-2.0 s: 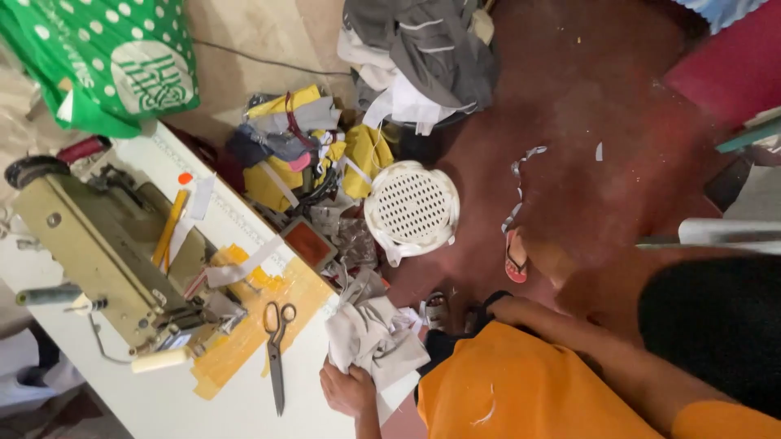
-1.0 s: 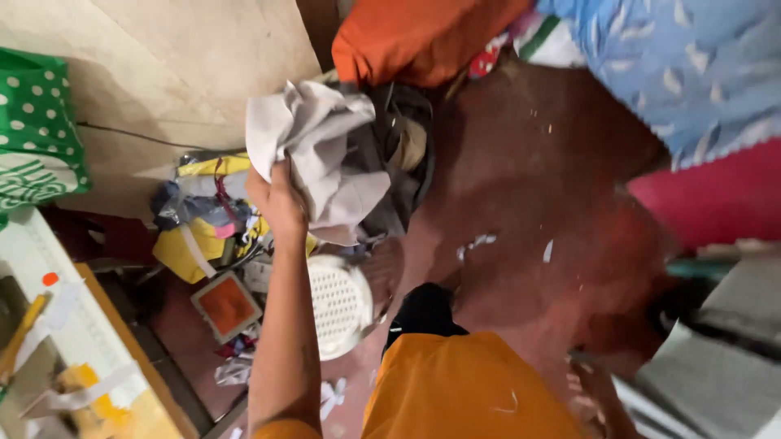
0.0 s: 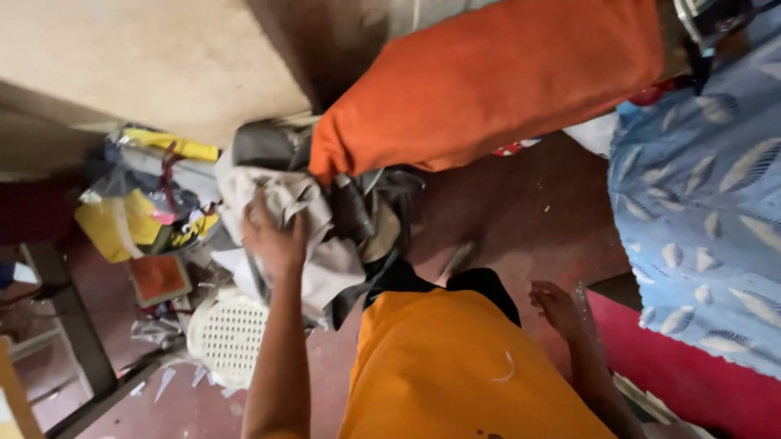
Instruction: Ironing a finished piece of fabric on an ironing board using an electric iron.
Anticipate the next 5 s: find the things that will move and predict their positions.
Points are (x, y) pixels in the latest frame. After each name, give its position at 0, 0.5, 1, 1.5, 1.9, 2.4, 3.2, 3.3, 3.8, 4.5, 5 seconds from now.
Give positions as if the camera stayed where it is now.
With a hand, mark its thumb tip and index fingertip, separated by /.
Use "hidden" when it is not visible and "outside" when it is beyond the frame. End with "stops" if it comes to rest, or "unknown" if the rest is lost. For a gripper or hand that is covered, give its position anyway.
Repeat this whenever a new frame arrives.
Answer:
light grey fabric piece: (299, 238) (292, 242) (287, 254) (273, 235) (175, 336) (589, 117) (469, 83) (489, 68) (495, 67) (576, 49) outside
light grey fabric piece: (283, 201) (272, 204) (300, 163) (326, 206) stops
left hand: (306, 213)/(264, 197) (287, 241)/(245, 238) (311, 198)/(289, 190) (275, 269)/(265, 267) (124, 389)/(127, 385) (647, 128)/(659, 90) (474, 127)/(459, 95) (459, 121)/(452, 104) (473, 93)/(470, 93) (529, 49)/(527, 42) outside
right hand: (537, 290)/(536, 287) (603, 247)/(589, 233) (611, 191)/(589, 178) (554, 182)/(540, 169) (524, 163)/(514, 158) (579, 128)/(555, 114) (565, 58)/(561, 38) (572, 40)/(572, 12) (534, 82)/(534, 71) (596, 15)/(607, 3) outside

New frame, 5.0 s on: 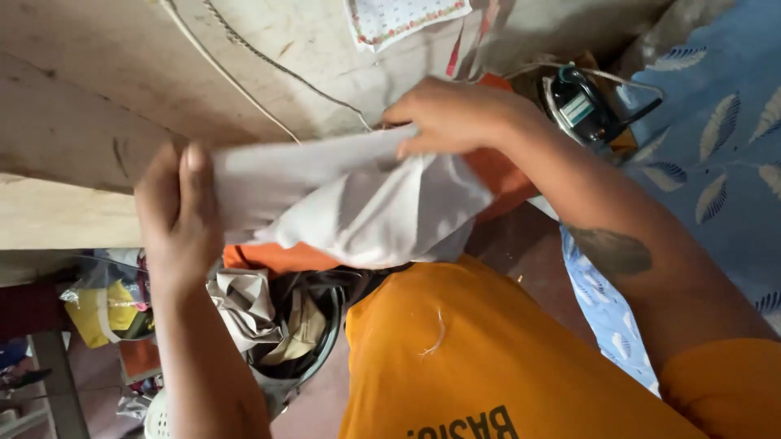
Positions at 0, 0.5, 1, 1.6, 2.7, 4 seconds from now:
light grey fabric piece: (354, 201) (299, 130) (401, 192) (388, 190) (372, 189) (388, 182)
red spray bottle: (562, 188) (562, 188) (562, 188) (562, 188) (562, 188) (585, 201)
left hand: (201, 152)/(203, 188) (93, 205)/(72, 189) (372, 287)/(367, 276) (290, 180)/(278, 173) (327, 230)/(308, 201) (429, 207)/(425, 184)

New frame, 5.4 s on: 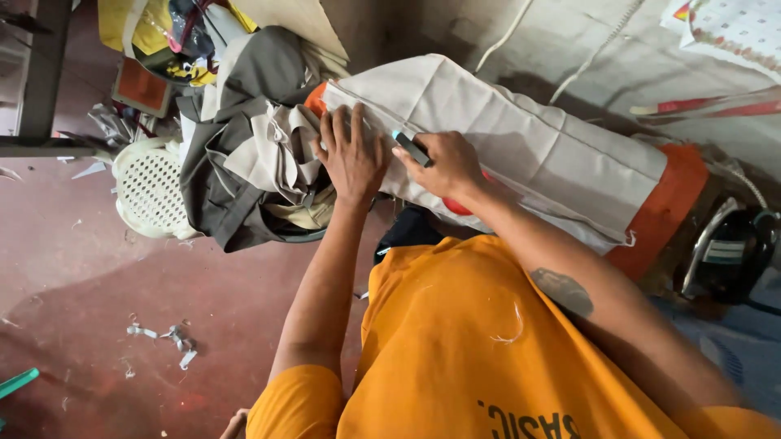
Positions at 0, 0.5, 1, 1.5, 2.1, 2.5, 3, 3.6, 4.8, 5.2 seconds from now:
light grey fabric piece: (488, 152) (496, 154) (507, 157) (528, 171) (509, 160) (505, 154) (505, 156) (496, 158) (494, 147) (494, 147)
red spray bottle: (449, 189) (603, 279) (661, 331) (604, 285) (458, 203) (445, 191) (500, 209) (450, 174) (627, 245) (657, 250)
left hand: (381, 133)/(359, 104) (507, 188)/(512, 176) (573, 206)/(577, 200) (483, 171)/(476, 166) (399, 148)/(386, 126) (369, 116)/(368, 112) (436, 170)/(442, 134) (426, 194)/(415, 157) (437, 169)/(436, 127) (431, 162)/(429, 121)
right hand: (399, 152)/(420, 159) (565, 231)/(577, 246) (635, 279)/(632, 291) (568, 238)/(573, 248) (410, 162)/(432, 173) (397, 156)/(418, 165) (474, 163)/(480, 170) (402, 126)/(424, 142) (638, 171)/(622, 193) (675, 177)/(654, 203)

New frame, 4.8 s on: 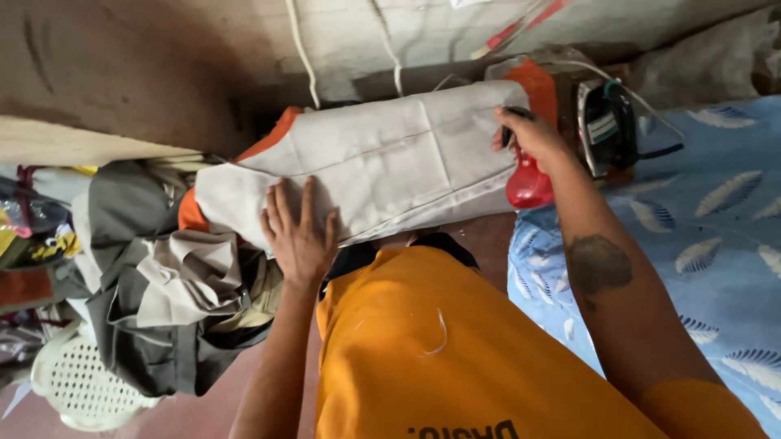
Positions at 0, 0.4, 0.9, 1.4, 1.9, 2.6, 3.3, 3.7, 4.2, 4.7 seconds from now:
light grey fabric piece: (366, 165) (366, 165) (383, 159) (388, 159) (389, 161) (376, 166) (374, 172) (386, 162) (386, 162) (395, 163)
red spray bottle: (527, 174) (550, 165) (536, 231) (527, 269) (501, 248) (397, 210) (375, 224) (452, 240) (524, 261) (561, 256)
left hand: (336, 212)/(311, 179) (327, 210)/(300, 178) (384, 149)/(369, 109) (426, 208)/(426, 170) (367, 201)/(348, 181) (273, 243)/(244, 208) (213, 262)/(205, 241) (357, 210)/(328, 174) (409, 204)/(401, 162) (435, 214)/(433, 173)
right hand: (498, 109)/(499, 132) (527, 98)/(526, 126) (532, 180)/(514, 189) (525, 213)/(520, 238) (473, 197)/(481, 219) (321, 230)/(343, 225) (307, 251)/(326, 243) (413, 209)/(428, 219) (512, 205)/(512, 234) (554, 199)/(548, 225)

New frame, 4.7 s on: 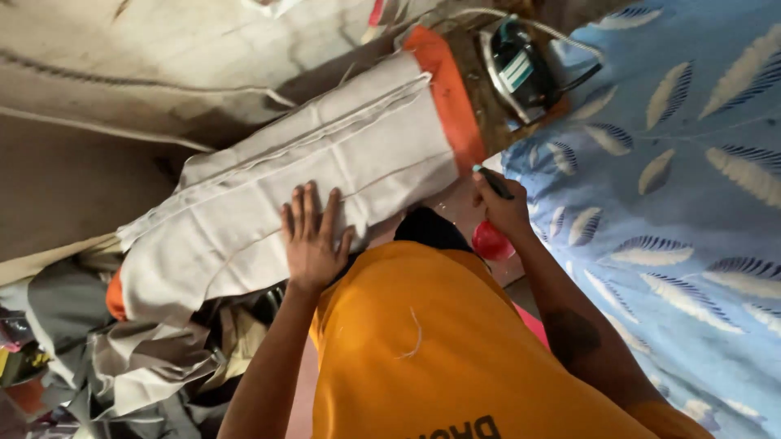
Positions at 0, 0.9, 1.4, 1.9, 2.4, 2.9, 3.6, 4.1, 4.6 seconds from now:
light grey fabric piece: (299, 189) (343, 172) (316, 186) (310, 185) (312, 184) (314, 183) (300, 187) stops
red spray bottle: (493, 232) (510, 152) (522, 149) stops
left hand: (355, 228)/(336, 189) (340, 228)/(321, 211) (300, 266)/(271, 254) (307, 216)/(305, 217) (308, 221)/(289, 206) (247, 246)/(202, 236) (171, 284)/(133, 284) (406, 167)/(403, 152) (428, 159)/(423, 134)
right hand: (474, 173)/(479, 200) (519, 154)/(532, 142) (448, 200)/(444, 178) (391, 161)/(388, 156) (368, 152)/(363, 143) (415, 186)/(406, 132) (517, 89)/(545, 53) (517, 54)/(524, 53) (515, 63)/(538, 60)

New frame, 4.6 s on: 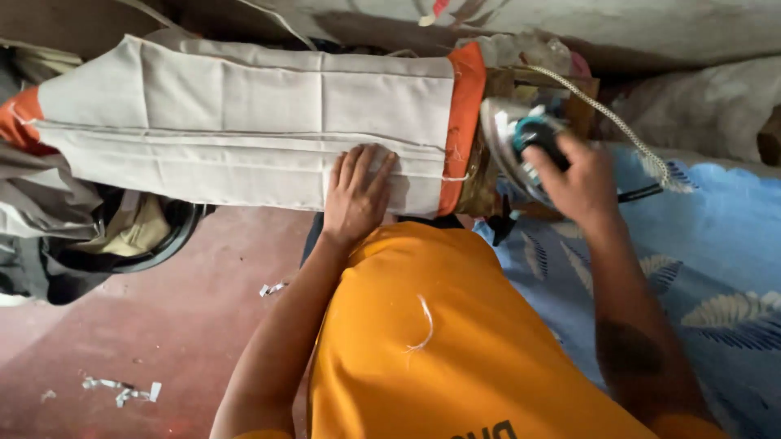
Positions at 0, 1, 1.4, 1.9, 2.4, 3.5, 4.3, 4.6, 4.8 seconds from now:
black and steel electric iron: (531, 149) (351, 158) (270, 140) (401, 154) (434, 184) (451, 187) (320, 155) (238, 148) (189, 145)
left hand: (388, 181)/(394, 156) (255, 166)/(216, 135) (193, 156)/(145, 134) (209, 141)/(116, 137) (311, 121)/(300, 101) (451, 130)/(450, 124) (197, 145)/(146, 131) (144, 139)/(82, 129) (107, 132)/(34, 124)
right hand: (525, 148)/(549, 158) (331, 175)/(368, 165) (233, 162)/(269, 149) (371, 168)/(405, 167) (409, 205)/(440, 202) (414, 205)/(440, 197) (302, 172)/(337, 160) (219, 168)/(260, 153) (170, 164)/(215, 149)

